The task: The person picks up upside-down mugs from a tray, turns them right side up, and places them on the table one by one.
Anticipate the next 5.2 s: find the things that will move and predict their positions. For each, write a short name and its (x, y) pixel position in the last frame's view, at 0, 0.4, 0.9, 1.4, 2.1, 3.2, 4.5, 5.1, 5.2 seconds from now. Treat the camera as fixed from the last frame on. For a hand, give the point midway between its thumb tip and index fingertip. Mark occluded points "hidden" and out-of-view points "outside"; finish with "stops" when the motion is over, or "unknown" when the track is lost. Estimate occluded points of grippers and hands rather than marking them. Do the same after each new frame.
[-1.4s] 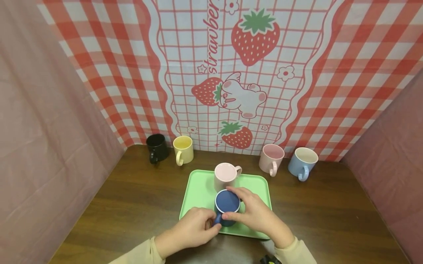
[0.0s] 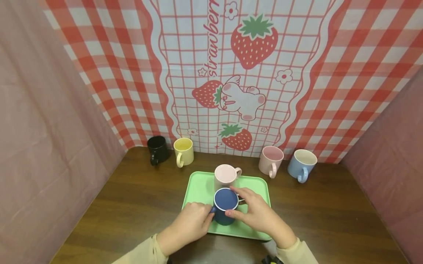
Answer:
dark blue mug: (225, 206) (226, 204) (224, 186) (221, 171) (229, 161) (235, 167) stops
left hand: (214, 215) (212, 210) (214, 193) (214, 183) (229, 178) (240, 188) (242, 191) stops
right hand: (231, 199) (234, 196) (241, 188) (242, 193) (243, 185) (244, 188) (239, 192) stops

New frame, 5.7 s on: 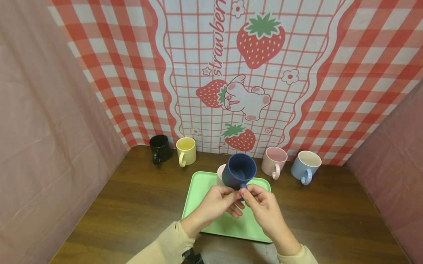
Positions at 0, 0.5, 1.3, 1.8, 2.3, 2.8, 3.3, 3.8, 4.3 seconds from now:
dark blue mug: (239, 171) (244, 168) (256, 164) (258, 155) (252, 152) (248, 155) (246, 157) stops
left hand: (248, 196) (242, 192) (228, 178) (229, 175) (231, 173) (231, 176) (229, 178) stops
right hand: (245, 192) (250, 188) (261, 181) (262, 170) (255, 163) (252, 165) (250, 166) (248, 165) (253, 166)

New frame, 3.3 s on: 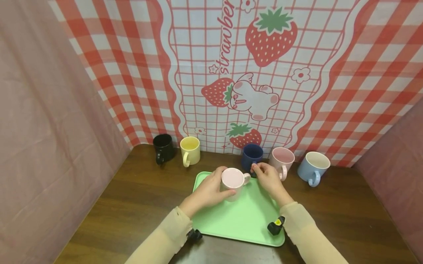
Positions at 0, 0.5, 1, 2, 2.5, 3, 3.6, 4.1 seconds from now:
pale pink mug: (233, 183) (233, 184) (233, 184) (236, 189) (239, 191) (238, 193) (241, 194) (245, 191)
right hand: (256, 167) (254, 166) (259, 167) (250, 182) (252, 186) (253, 187) (256, 183) (260, 180)

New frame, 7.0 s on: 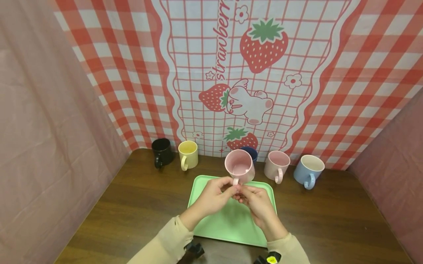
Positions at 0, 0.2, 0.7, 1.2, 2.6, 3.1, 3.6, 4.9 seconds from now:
pale pink mug: (240, 166) (240, 166) (240, 168) (244, 169) (245, 169) (245, 169) (242, 169) (217, 155)
left hand: (244, 187) (244, 188) (243, 189) (244, 190) (244, 190) (243, 189) (238, 185) (216, 165)
right hand: (239, 187) (239, 187) (239, 189) (239, 190) (241, 192) (241, 193) (246, 191) (279, 198)

